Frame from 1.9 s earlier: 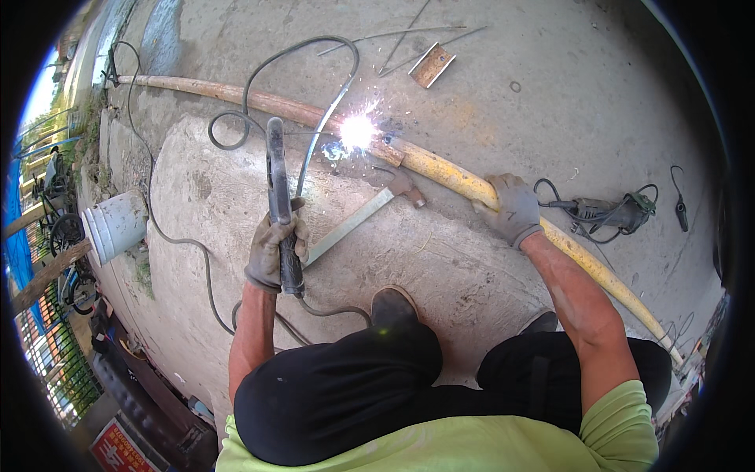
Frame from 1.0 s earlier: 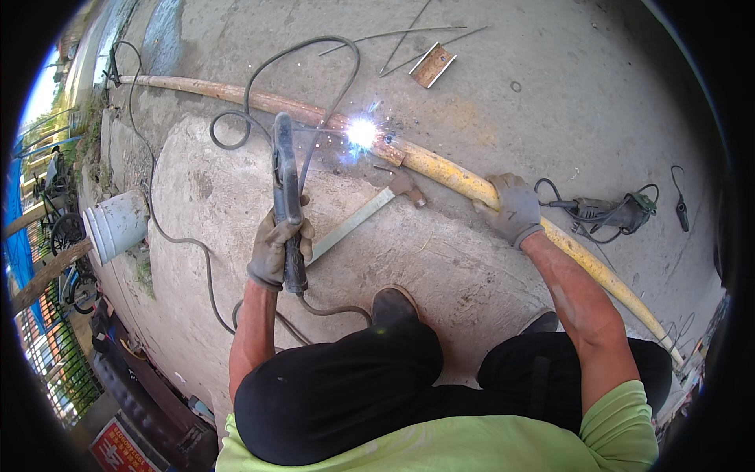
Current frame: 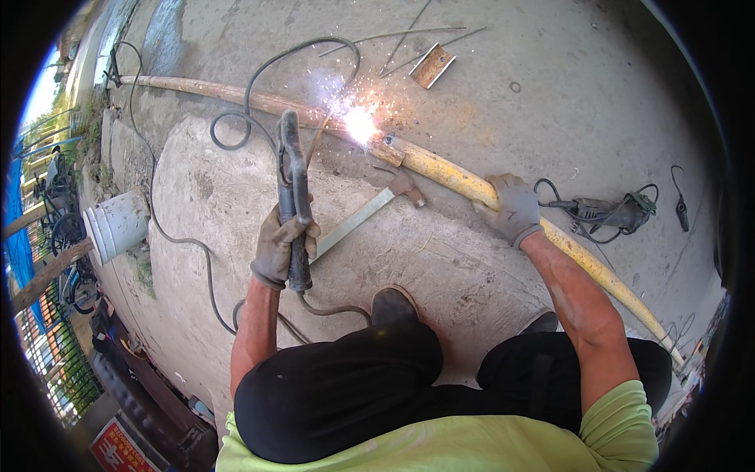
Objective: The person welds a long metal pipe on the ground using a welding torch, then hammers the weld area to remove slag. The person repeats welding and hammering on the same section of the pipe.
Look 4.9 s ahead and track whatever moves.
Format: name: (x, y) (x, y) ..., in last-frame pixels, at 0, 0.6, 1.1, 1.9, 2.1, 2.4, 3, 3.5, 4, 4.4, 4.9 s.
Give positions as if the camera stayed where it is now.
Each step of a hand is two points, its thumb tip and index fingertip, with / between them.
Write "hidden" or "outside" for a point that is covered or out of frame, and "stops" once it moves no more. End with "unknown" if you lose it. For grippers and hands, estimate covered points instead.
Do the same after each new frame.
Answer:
black welding electrode holder: (294, 199) (296, 200) (296, 201) (300, 201) (302, 200) (304, 199) (268, 201) (223, 254) (235, 250) stops
left hand: (305, 214)/(307, 198) (307, 216)/(306, 209) (307, 216)/(303, 212) (312, 215)/(309, 212) (315, 213)/(310, 209) (316, 212)/(312, 209) (277, 214)/(286, 194) (221, 250)/(237, 236) (248, 254)/(235, 248) (339, 242)/(334, 229) (336, 252)/(331, 238)
right hand: (477, 205)/(488, 179) (477, 205)/(489, 179) (479, 205)/(488, 180) (477, 204)/(488, 179) (477, 204)/(488, 180) (477, 205)/(489, 180) (478, 204)/(489, 181) (480, 205)/(489, 180) (479, 206)/(489, 179) (498, 218)/(501, 184) (583, 262)/(588, 239)

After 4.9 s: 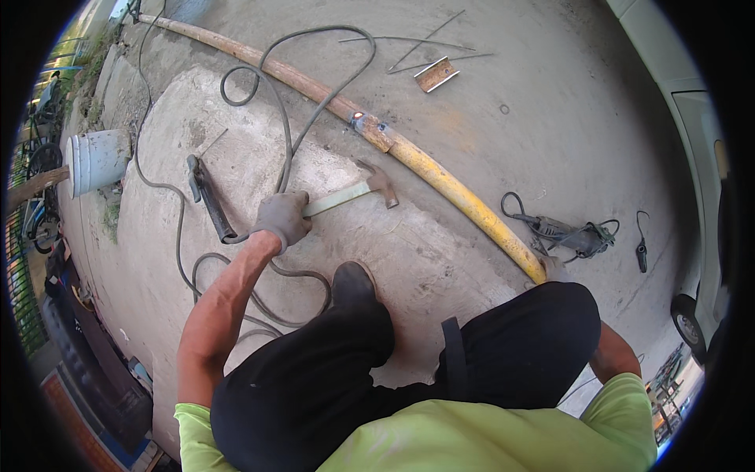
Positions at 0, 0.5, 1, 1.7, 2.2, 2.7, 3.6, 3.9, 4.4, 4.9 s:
claw hammer with pale green handle: (334, 199) (272, 206) (336, 176) (384, 137) (333, 165) (367, 191) (412, 86) (385, 116) (433, 27) (417, 120)
long yellow rusty metal pipe: (409, 156) (403, 151) (410, 150) (413, 149) (413, 149) (409, 149) (418, 153) (417, 148) (425, 146) (417, 150)
left hand: (307, 221)/(305, 207) (251, 237)/(247, 227) (337, 202)/(325, 191) (388, 181)/(375, 166) (347, 194)/(345, 192) (377, 215)/(368, 214) (420, 143)/(410, 140) (399, 171)/(387, 166) (434, 103)/(416, 109) (403, 157)/(400, 177)
right hand: (536, 277)/(543, 258) (513, 265)/(529, 248) (519, 267)/(532, 250) (489, 234)/(497, 204) (489, 233)/(497, 205) (488, 234)/(495, 207) (489, 235)/(498, 208) (488, 233)/(497, 205) (494, 234)/(503, 207) (486, 236)/(496, 208)

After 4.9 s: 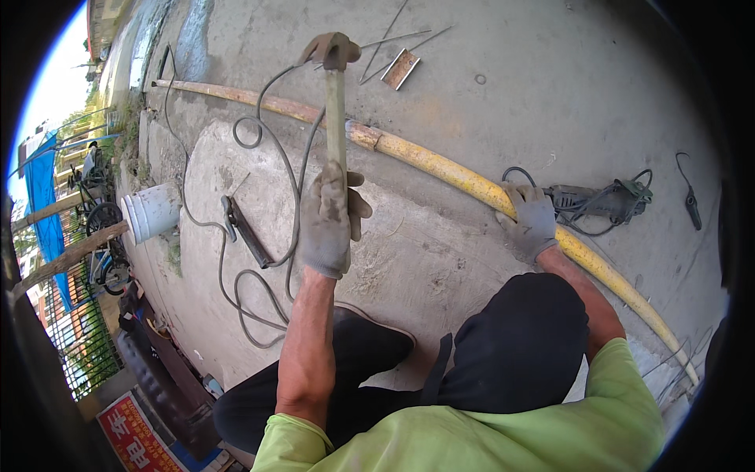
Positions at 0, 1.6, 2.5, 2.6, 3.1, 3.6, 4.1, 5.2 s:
claw hammer with pale green handle: (336, 132) (352, 216) (350, 212) (348, 214) (355, 211) (360, 211) (351, 192) (387, 194)
dark angle grinder with cord: (599, 202) (599, 202) (621, 168) (614, 153) (619, 156) (620, 168) stops
left hand: (328, 169)/(358, 183) (350, 226)/(384, 234) (351, 224)/(382, 233) (348, 225)/(379, 232) (356, 220)/(387, 229) (362, 220)/(391, 230) (348, 205)/(380, 215) (380, 204)/(399, 227)
right hand: (503, 220)/(506, 187) (524, 212)/(521, 187) (591, 119)/(599, 103) (570, 175)/(571, 147) (593, 172)/(599, 161) (520, 223)/(530, 195) (520, 223)/(525, 197) (517, 221)/(523, 197)

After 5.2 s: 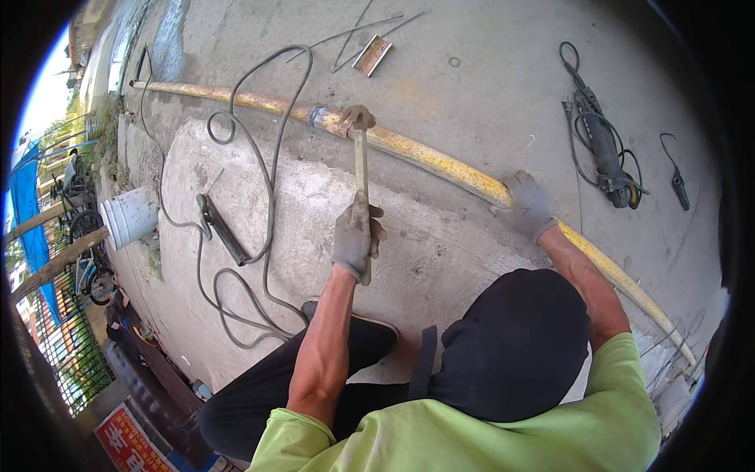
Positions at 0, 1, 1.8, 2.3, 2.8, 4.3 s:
claw hammer with pale green handle: (361, 179) (146, 92) (333, 153) (292, 128) (294, 155) (344, 222)
long yellow rusty metal pipe: (386, 140) (383, 133) (375, 135) (372, 135) (376, 135) (371, 117)
left hand: (354, 189)/(375, 213) (196, 147)/(271, 113) (329, 156)/(348, 188) (310, 161)/(330, 180) (293, 173)/(321, 198) (347, 241)/(354, 261)
right hand: (499, 205)/(504, 180) (501, 207)/(507, 183) (495, 205)/(503, 182) (488, 208)/(501, 185) (495, 208)/(506, 181) (530, 214)/(529, 199)

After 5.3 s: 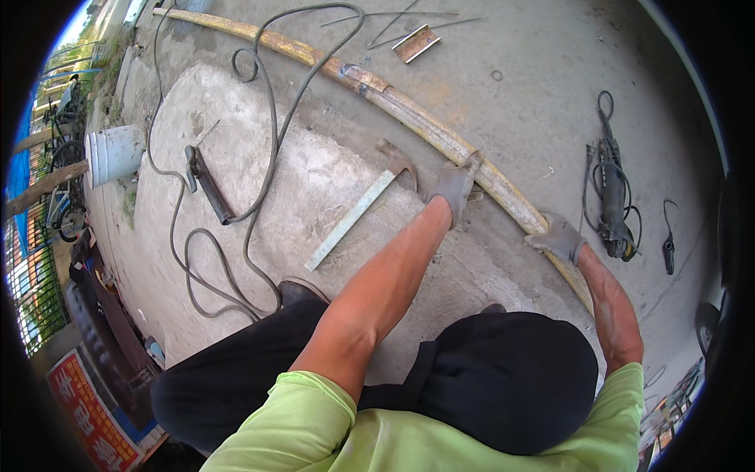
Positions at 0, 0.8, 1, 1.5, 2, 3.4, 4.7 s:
claw hammer with pale green handle: (359, 209) (359, 209) (362, 203) (337, 166) (331, 98) (299, 29) outside
long yellow rusty metal pipe: (403, 107) (408, 106) (400, 107) (400, 106) (398, 107) (395, 121) (406, 122)
left hand: (480, 152)/(479, 165) (456, 188)/(438, 182) (377, 221)/(360, 200) (340, 176)/(332, 177) (340, 108)/(334, 118) (319, 50)/(314, 64) (305, 32)/(325, 54)
right hand: (526, 240)/(528, 224) (509, 217)/(526, 193) (506, 216)/(523, 192) (503, 212)/(521, 190) (506, 211)/(524, 189) (491, 222)/(512, 196) (497, 222)/(516, 201)

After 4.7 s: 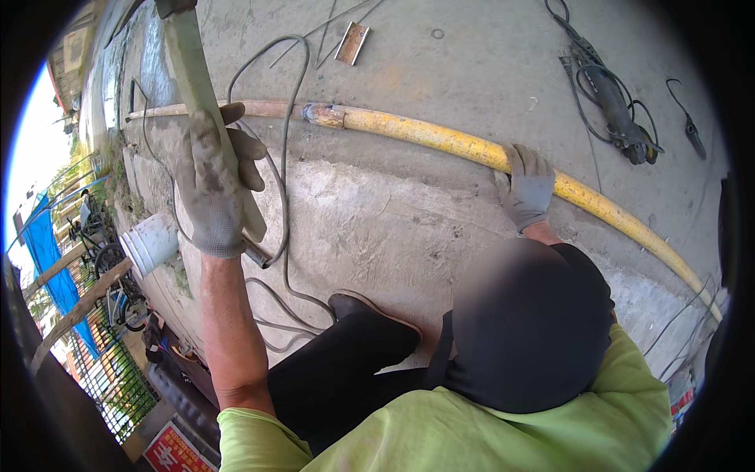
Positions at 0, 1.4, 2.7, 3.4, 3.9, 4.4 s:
claw hammer with pale green handle: (198, 88) (300, 168) (267, 133) (215, 133) (253, 95) (266, 124)
left hand: (208, 122)/(245, 118) (293, 171)/(312, 185) (264, 158)/(302, 171) (224, 163)/(278, 152) (258, 129)/(299, 141) (264, 141)/(300, 161)
right hand: (499, 172)/(507, 145) (493, 170)/(501, 142) (495, 169)/(505, 143) (501, 157)/(508, 130) stops

